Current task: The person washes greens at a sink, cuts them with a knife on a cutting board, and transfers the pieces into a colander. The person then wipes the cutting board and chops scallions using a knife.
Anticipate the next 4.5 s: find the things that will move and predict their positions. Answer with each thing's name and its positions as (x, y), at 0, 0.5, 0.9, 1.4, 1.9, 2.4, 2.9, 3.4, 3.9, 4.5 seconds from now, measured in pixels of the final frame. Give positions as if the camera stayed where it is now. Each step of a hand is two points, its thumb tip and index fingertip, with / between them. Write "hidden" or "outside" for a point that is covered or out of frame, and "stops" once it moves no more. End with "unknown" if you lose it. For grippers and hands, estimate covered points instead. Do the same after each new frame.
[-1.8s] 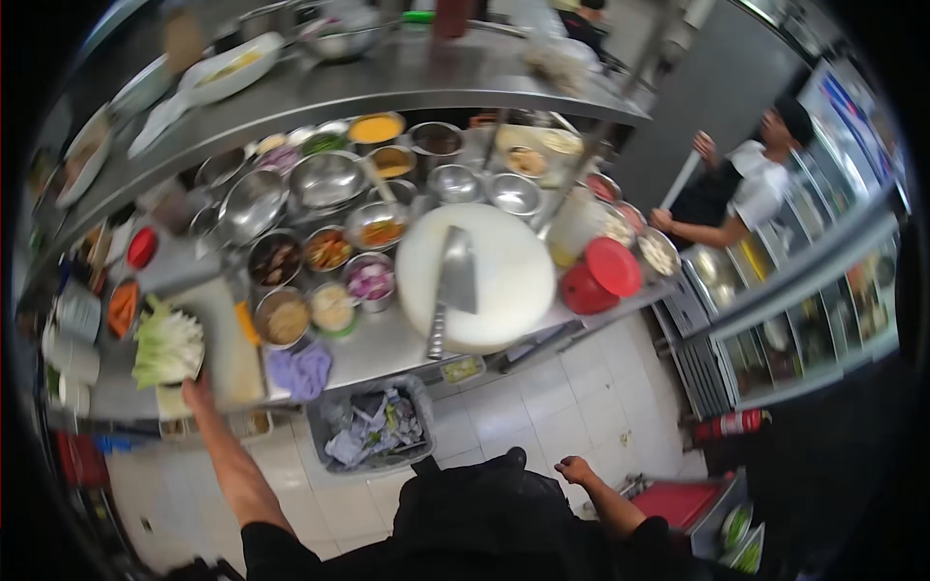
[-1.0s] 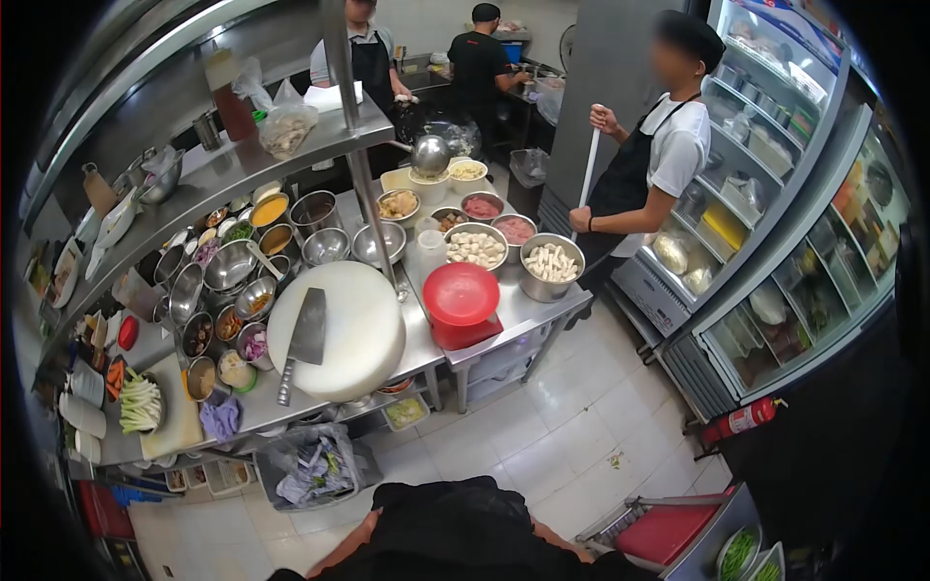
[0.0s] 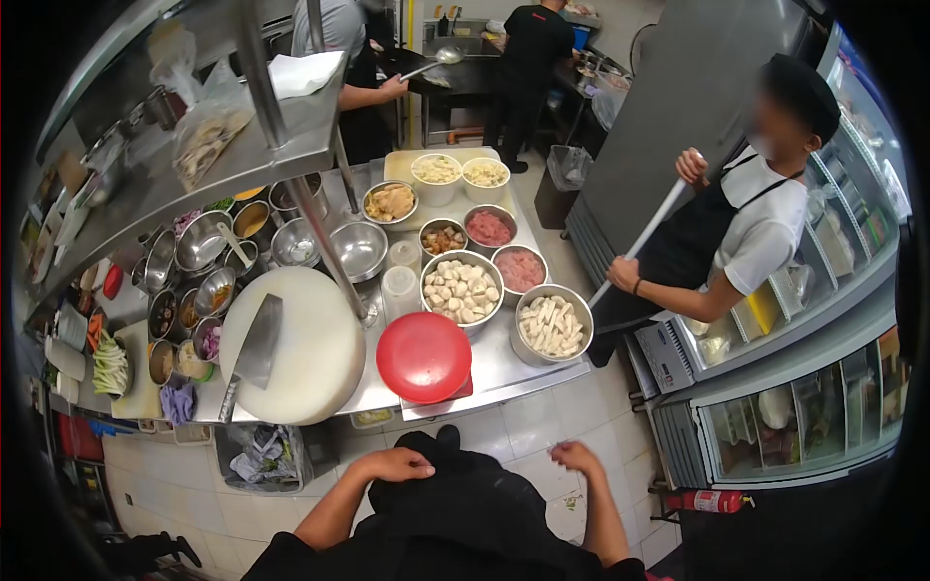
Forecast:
white paper bowl of fried rice: (436, 173) (436, 173) (435, 172) (442, 164) (368, 308) outside outside outside outside hidden
white paper bowl of fried rice: (485, 177) (485, 177) (479, 181) (493, 172) (480, 228) (298, 541) outside outside hidden hidden
left hand: (432, 473)/(428, 465) (440, 196)/(437, 196) (434, 182)/(425, 189) (439, 180)/(428, 179) (353, 362)/(350, 339) outside outside outside unknown
right hand: (548, 452)/(553, 452) (522, 222)/(522, 227) (497, 184)/(498, 192) (513, 177)/(509, 183) (526, 244)/(532, 253) (323, 548)/(333, 552) outside outside unknown

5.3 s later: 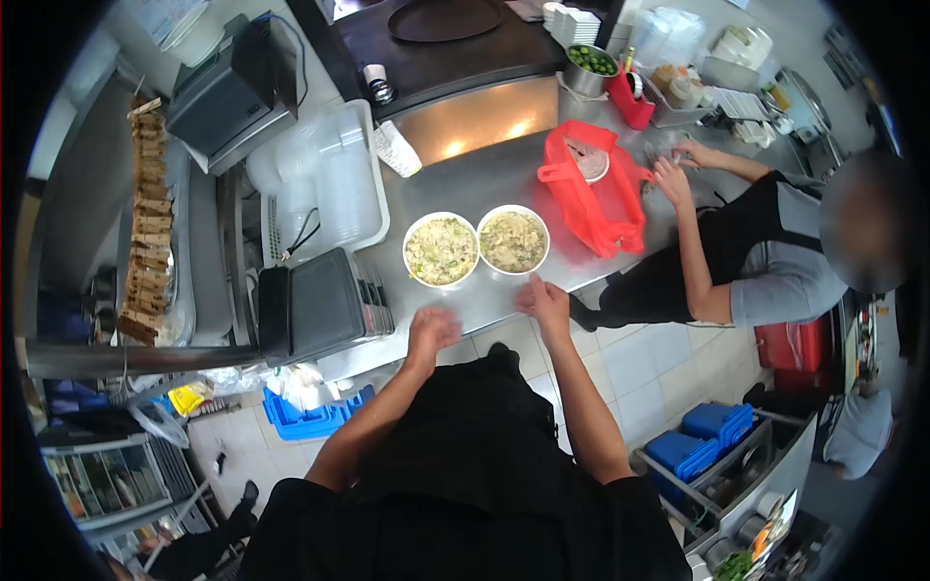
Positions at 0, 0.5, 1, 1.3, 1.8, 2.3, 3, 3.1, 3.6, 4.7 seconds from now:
left hand: (443, 313)/(445, 314) (434, 386)/(435, 382) (457, 411)/(457, 412) (503, 477)/(501, 475) (451, 430)/(456, 418) (571, 376)/(572, 364) (684, 352)/(673, 357) (706, 327)/(694, 325) (789, 139)/(783, 121) outside
right hand: (533, 279)/(528, 291) (502, 477)/(522, 460) (421, 543)/(429, 543) (437, 548)/(444, 546) (538, 513)/(547, 505) (595, 501)/(599, 497) (740, 410)/(739, 406) (738, 405)/(737, 403) (753, 350)/(751, 350) (757, 276)/(754, 274)

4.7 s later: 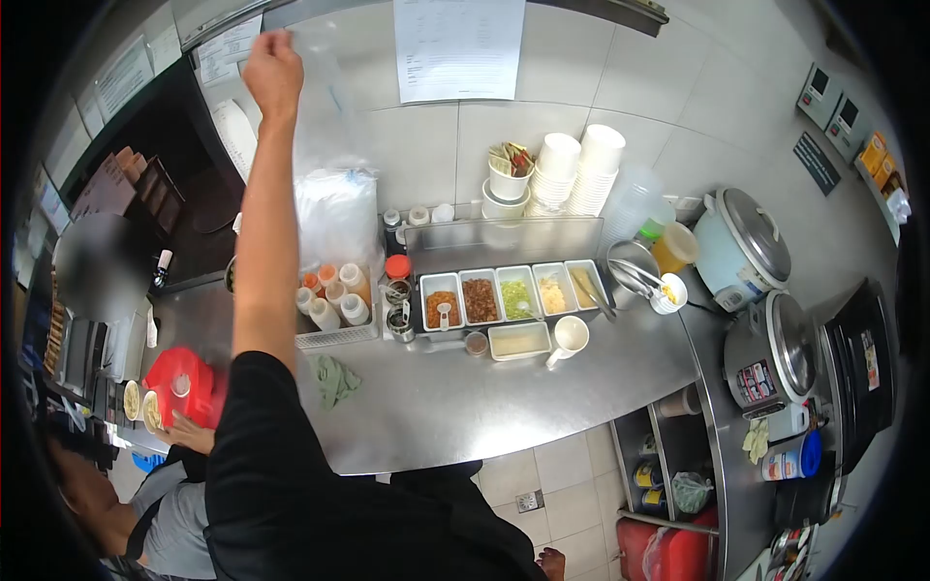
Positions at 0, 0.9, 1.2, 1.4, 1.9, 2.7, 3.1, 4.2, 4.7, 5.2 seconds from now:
clear plastic bag: (320, 94) outside hidden hidden hidden hidden hidden hidden hidden hidden
left hand: (288, 46)/(288, 45) outside unknown
right hand: (539, 553)/(539, 548) outside unknown

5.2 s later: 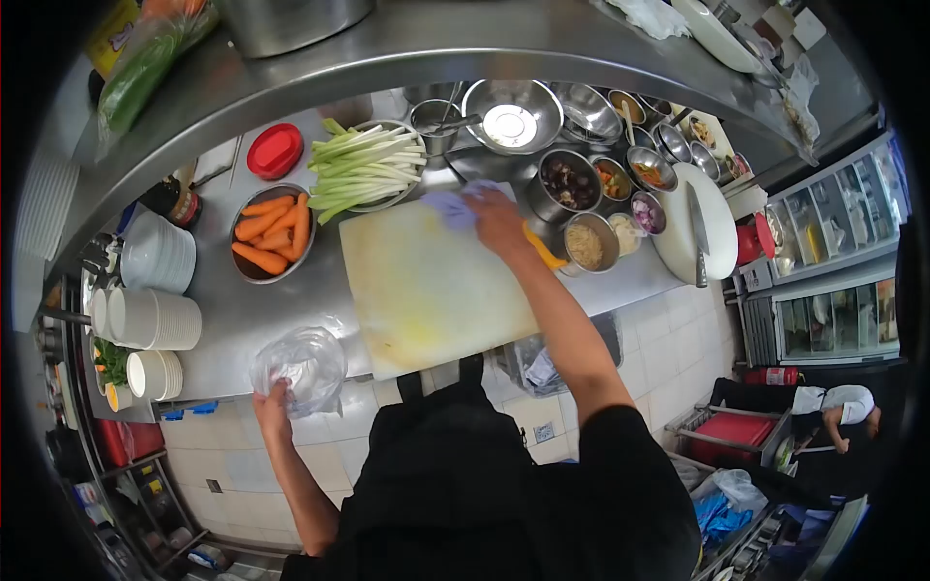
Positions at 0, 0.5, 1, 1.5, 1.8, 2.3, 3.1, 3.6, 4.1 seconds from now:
clear plastic bag: (301, 370) (277, 396) (232, 375) (227, 427) (233, 375) (308, 322) (308, 320) (303, 317) (312, 312)
purple cloth: (462, 208) (561, 328) (334, 354) (288, 328) (353, 371) (592, 299) stops
left hand: (282, 382)/(276, 369) (263, 408)/(259, 396) (216, 390)/(209, 382) (222, 444)/(216, 436) (225, 394)/(220, 385) (300, 337)/(289, 324) (291, 327)/(294, 329) (284, 331)/(266, 316) (290, 317)/(280, 300)
right hand: (488, 223)/(475, 202) (549, 323)/(544, 307) (325, 347)/(317, 330) (285, 365)/(268, 356) (351, 375)/(337, 366) (489, 305)/(506, 270) (317, 296)/(328, 272) (319, 346)/(298, 314) (326, 332)/(308, 306)

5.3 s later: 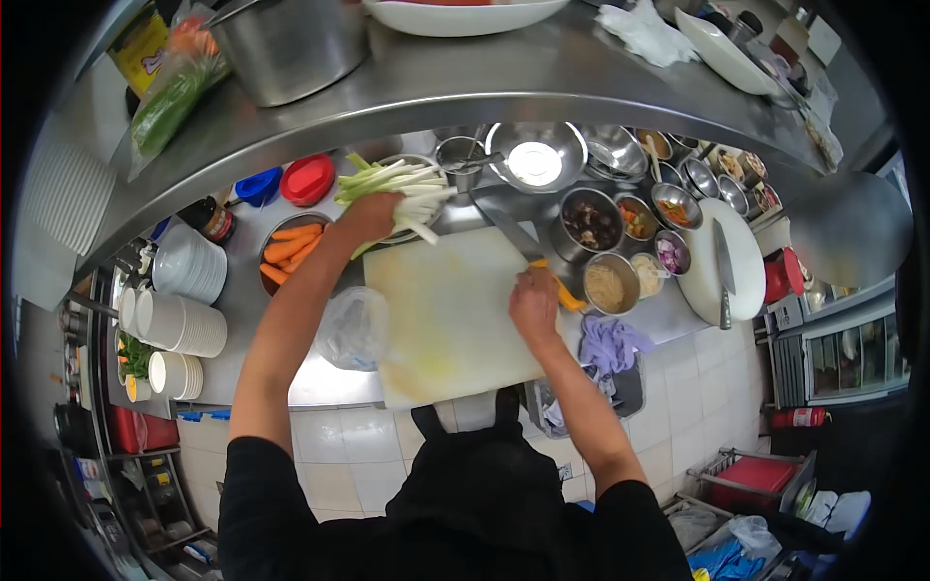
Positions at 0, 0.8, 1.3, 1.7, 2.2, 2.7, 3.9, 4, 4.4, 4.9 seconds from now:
yellow-handled knife: (526, 248) (535, 307) (535, 331) (515, 348) (542, 346) (536, 350) (505, 361) (505, 359) (504, 356) (495, 364)
small bunch of scallions: (404, 221) (459, 311) (452, 328) (451, 334) (452, 331) (460, 340) stops
left hand: (392, 222)/(401, 208) (450, 303)/(442, 285) (455, 347)/(457, 313) (458, 345)/(463, 316) (468, 336)/(468, 318) (484, 341)/(487, 321) (474, 341)/(478, 332) (474, 342)/(477, 333) (473, 347)/(475, 337) (468, 349)/(469, 341)
right hand: (514, 289)/(517, 280) (550, 339)/(553, 324) (551, 372)/(556, 353) (541, 390)/(545, 371) (565, 380)/(559, 385) (550, 382)/(555, 369) (529, 392)/(528, 383) (528, 392)/(528, 380) (528, 389)/(528, 381) (518, 397)/(519, 387)

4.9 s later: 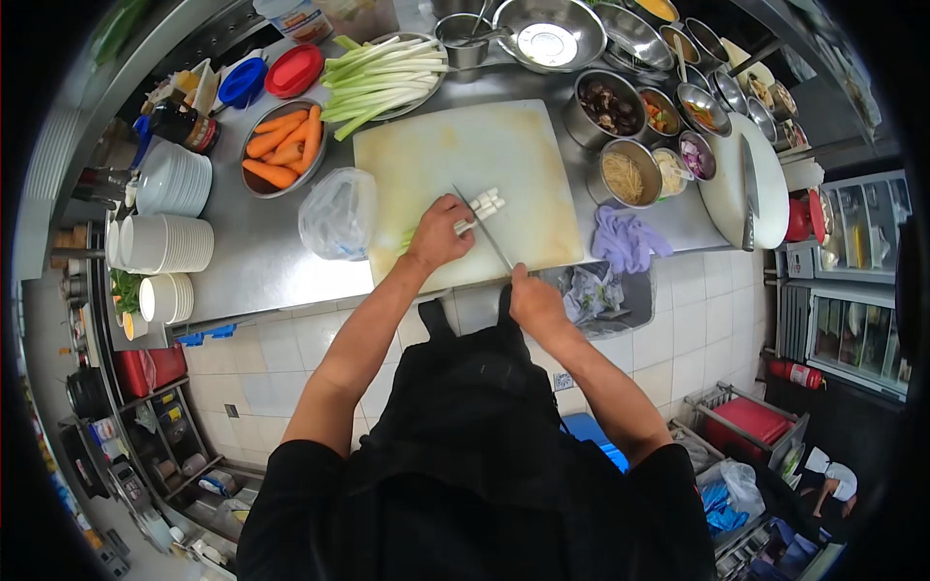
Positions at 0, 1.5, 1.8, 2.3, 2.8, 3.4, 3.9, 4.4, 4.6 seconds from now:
yellow-handled knife: (498, 250) (502, 248) (487, 257) (480, 262) (470, 267) (465, 272) (482, 271) (479, 277) (480, 282)
small bunch of scallions: (455, 224) (475, 219) (473, 217) stops
left hand: (467, 231)/(468, 221) (462, 236)/(463, 218) (459, 239)/(458, 226) (448, 242)/(447, 231) (437, 246)/(436, 233) (425, 253)/(423, 244) stops
right hand: (523, 288)/(524, 277) (529, 289)/(529, 278) (514, 294)/(514, 283) (506, 301)/(507, 287) (500, 310)/(502, 295) (502, 313)/(501, 300) (513, 310)/(520, 304) stops

